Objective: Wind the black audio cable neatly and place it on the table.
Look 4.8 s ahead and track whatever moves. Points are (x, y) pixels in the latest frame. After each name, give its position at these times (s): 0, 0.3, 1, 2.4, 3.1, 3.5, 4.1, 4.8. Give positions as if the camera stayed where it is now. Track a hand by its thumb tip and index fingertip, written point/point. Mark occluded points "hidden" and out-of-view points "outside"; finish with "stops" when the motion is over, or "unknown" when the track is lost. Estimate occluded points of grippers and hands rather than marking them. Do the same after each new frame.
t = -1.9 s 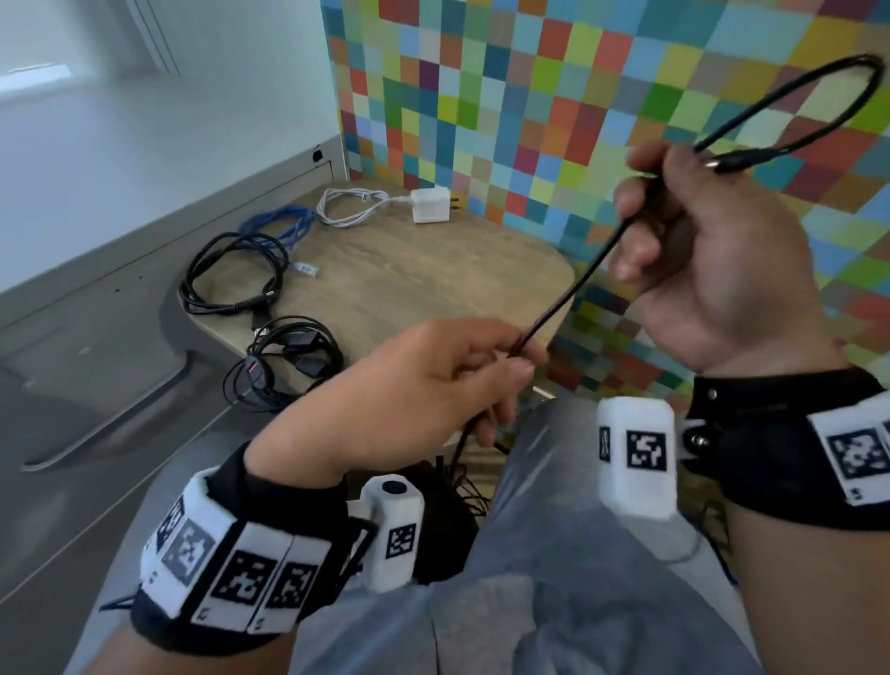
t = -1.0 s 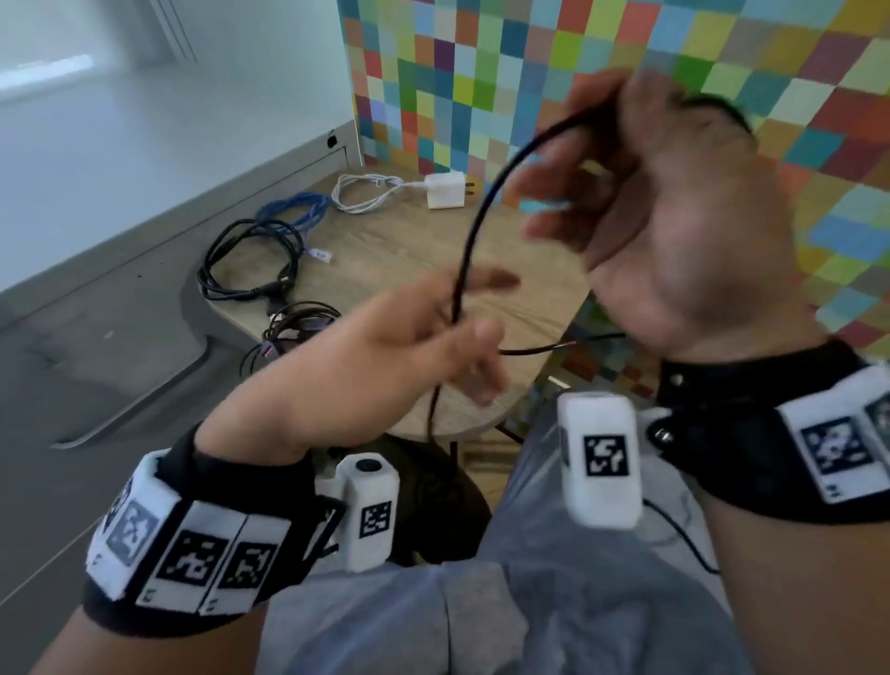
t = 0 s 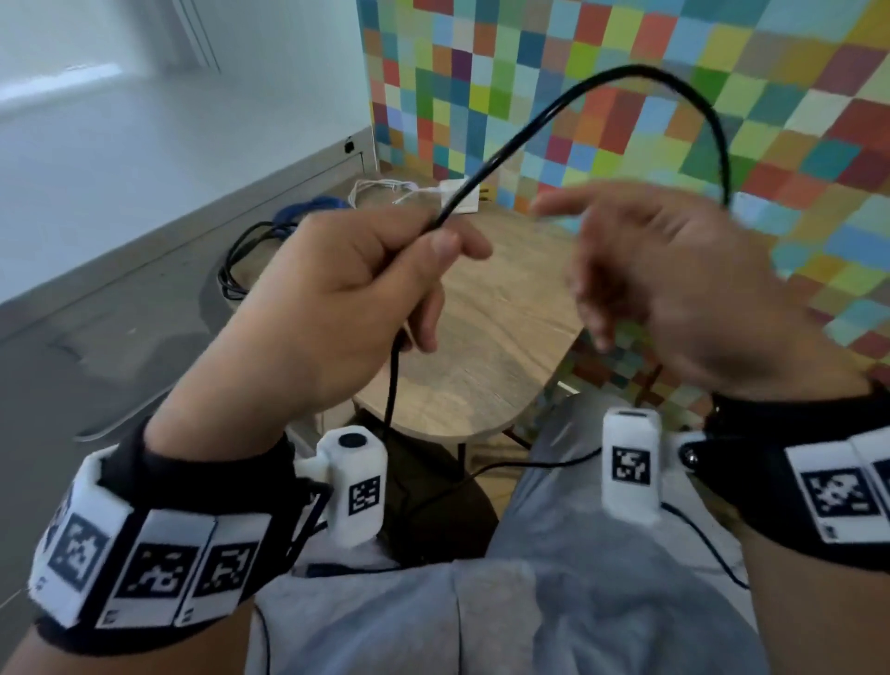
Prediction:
black audio cable: (556, 107) (571, 211) (553, 243) (473, 412) (519, 400) (539, 366) (545, 309) (528, 335)
left hand: (447, 233)/(489, 254) (518, 245)/(542, 197) (493, 271)/(521, 241) (466, 330)/(457, 354) (428, 245)/(411, 303) (468, 314)/(438, 339) (458, 317)/(432, 316) (419, 291)/(452, 282)
right hand: (583, 212)/(538, 219) (449, 326)/(453, 362) (429, 404)/(455, 428) (542, 282)/(526, 314) (528, 293)/(516, 284) (633, 190)/(635, 192) (679, 157)/(678, 165) (565, 229)/(580, 237)

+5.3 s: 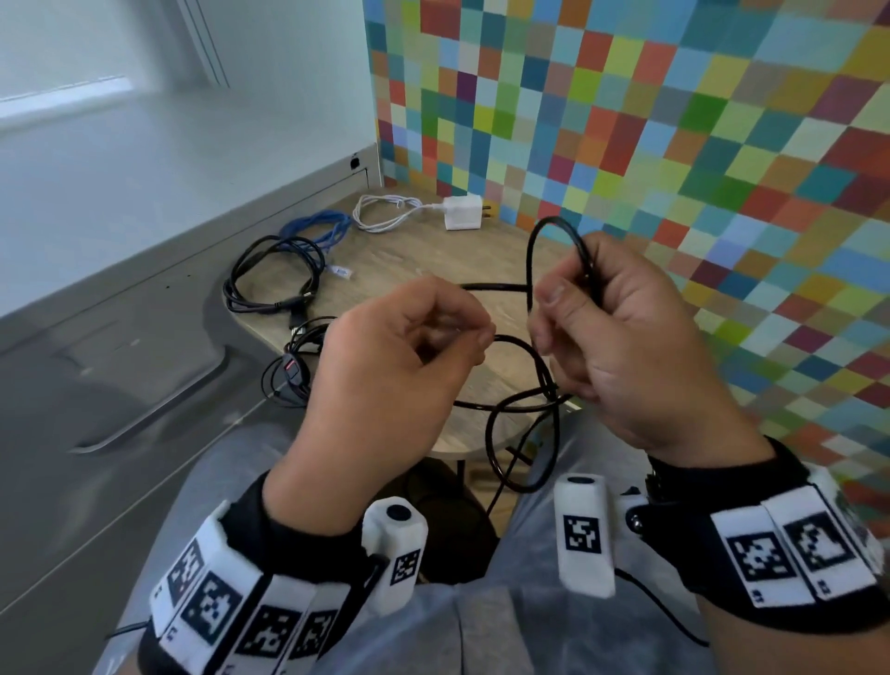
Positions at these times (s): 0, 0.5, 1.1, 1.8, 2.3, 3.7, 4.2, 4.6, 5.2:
black audio cable: (542, 376) (504, 354) (522, 372) (535, 357) (596, 325) (578, 377) (552, 373) (530, 384) (500, 356)
left hand: (487, 337)/(489, 326) (458, 292)/(448, 247) (528, 420)/(541, 363) (424, 301)/(445, 291) (319, 297)/(328, 252) (417, 413)/(449, 382) (526, 430)/(523, 311) (511, 334)/(499, 356) (313, 238)/(341, 272)
right hand: (536, 281)/(553, 300) (526, 288)/(541, 309) (547, 287)/(553, 305) (638, 249)/(642, 262) (755, 234)/(753, 244) (738, 231)/(731, 245) (638, 262)/(626, 269) (571, 280)/(538, 264) (652, 284)/(628, 266)

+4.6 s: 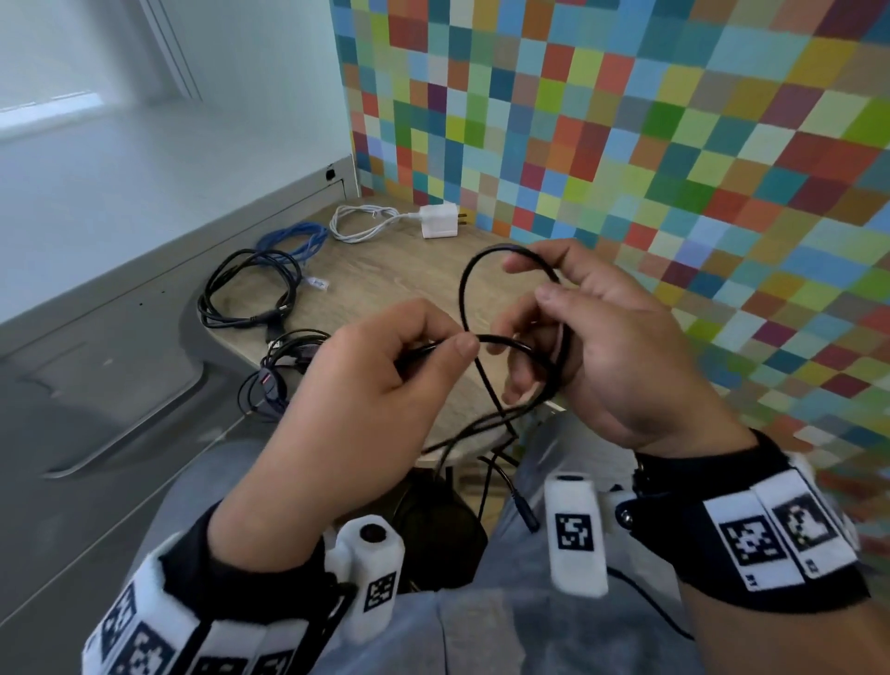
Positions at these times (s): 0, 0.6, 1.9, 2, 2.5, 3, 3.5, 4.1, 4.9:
black audio cable: (501, 390) (473, 363) (467, 338) (479, 311) (494, 308) (499, 356) (547, 338) (546, 365) (572, 262)
left hand: (478, 342)/(468, 363) (278, 254)/(306, 286) (314, 265)/(322, 296) (312, 270)/(318, 296) (283, 267)/(306, 304) (383, 315)/(382, 380) (496, 406)/(493, 378) (396, 294)/(425, 323) (442, 353)/(449, 379)
right hand: (538, 286)/(506, 271) (621, 287)/(597, 270) (543, 277)/(538, 278) (591, 261)/(591, 253) (643, 294)/(652, 244) (572, 269)/(561, 302) (757, 149)/(730, 149) (747, 198)/(719, 192) (784, 172)/(769, 161)

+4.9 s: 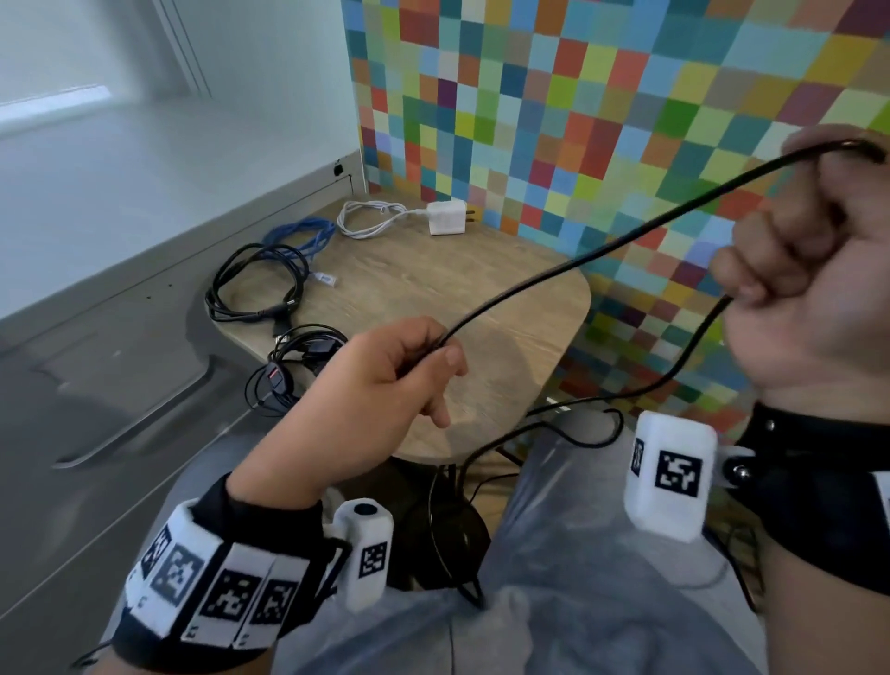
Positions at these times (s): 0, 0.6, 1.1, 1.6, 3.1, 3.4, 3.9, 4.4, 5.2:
black audio cable: (584, 260) (479, 276) (473, 279) (500, 361) (453, 377) (469, 369) (476, 317) (358, 306) (470, 382)
left hand: (451, 350)/(457, 376) (364, 272)/(391, 319) (336, 251)/(393, 255) (448, 336)/(474, 363) (401, 314)/(466, 360) (417, 366)/(475, 383) (410, 326)/(382, 388) (286, 259)/(311, 307) (456, 365)/(457, 439)
right hand: (802, 171)/(788, 159) (563, 309)/(554, 299) (536, 330)/(525, 319) (452, 388)/(456, 381) (473, 346)/(461, 364) (517, 378)/(494, 326) (520, 324)/(498, 333) (525, 341)/(515, 338) (452, 431)/(431, 334)

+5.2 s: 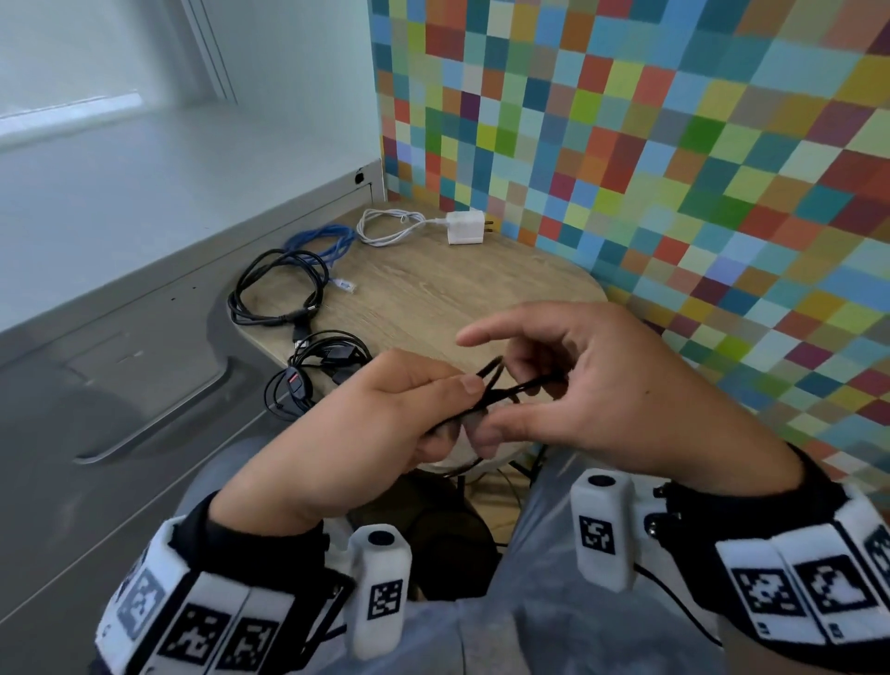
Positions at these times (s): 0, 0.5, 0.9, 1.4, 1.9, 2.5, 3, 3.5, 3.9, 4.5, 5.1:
black audio cable: (494, 394) (484, 335) (477, 344) (418, 302) (445, 308) (457, 361) (415, 306) (463, 311) (449, 311) (443, 372) (377, 272)
left hand: (480, 377)/(479, 451) (444, 333)/(461, 398) (427, 326)/(411, 401) (256, 242)/(272, 298) (437, 317)/(436, 368) (407, 322)/(398, 385) (369, 293)/(391, 334) (477, 329)/(485, 357) (469, 341)/(448, 367) (415, 330)/(397, 405) (316, 264)/(345, 305)
right hand: (475, 443)/(456, 345) (516, 334)/(506, 337) (521, 340)/(525, 372) (596, 310)/(593, 304) (470, 384)/(457, 390) (583, 310)/(573, 294) (541, 329)/(540, 354) (457, 410)/(449, 421) (475, 415)/(468, 398) (559, 324)/(560, 312) (537, 343)/(522, 332)

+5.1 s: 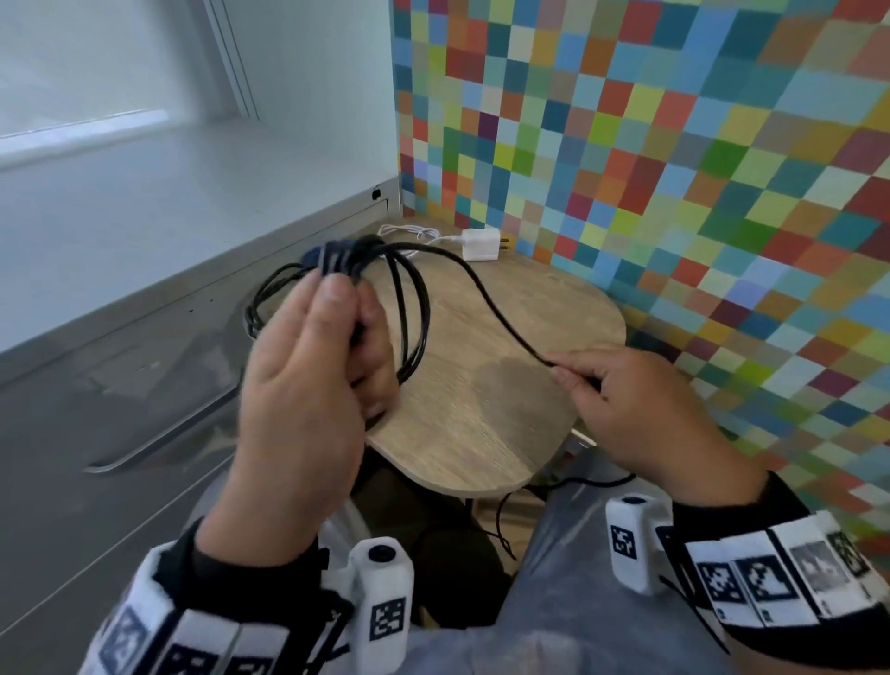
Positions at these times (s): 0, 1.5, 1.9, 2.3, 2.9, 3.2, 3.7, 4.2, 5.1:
black audio cable: (396, 292) (446, 349) (395, 307) (468, 318) (453, 413) (403, 307) (455, 313) (459, 401) (449, 319)
left hand: (339, 286)/(368, 328) (353, 294)/(354, 362) (361, 293)/(379, 338) (482, 361)/(463, 385) (423, 361)/(405, 429) (297, 271)/(321, 318) (485, 364)/(472, 377) (456, 379)/(440, 439) (485, 356)/(496, 354)
right hand: (554, 365)/(538, 353) (592, 317)/(583, 325) (519, 396)/(485, 381) (471, 402)/(471, 431) (554, 347)/(557, 327) (591, 307)/(579, 314) (464, 412)/(468, 429) (551, 378)/(555, 357) (482, 427)/(482, 441)

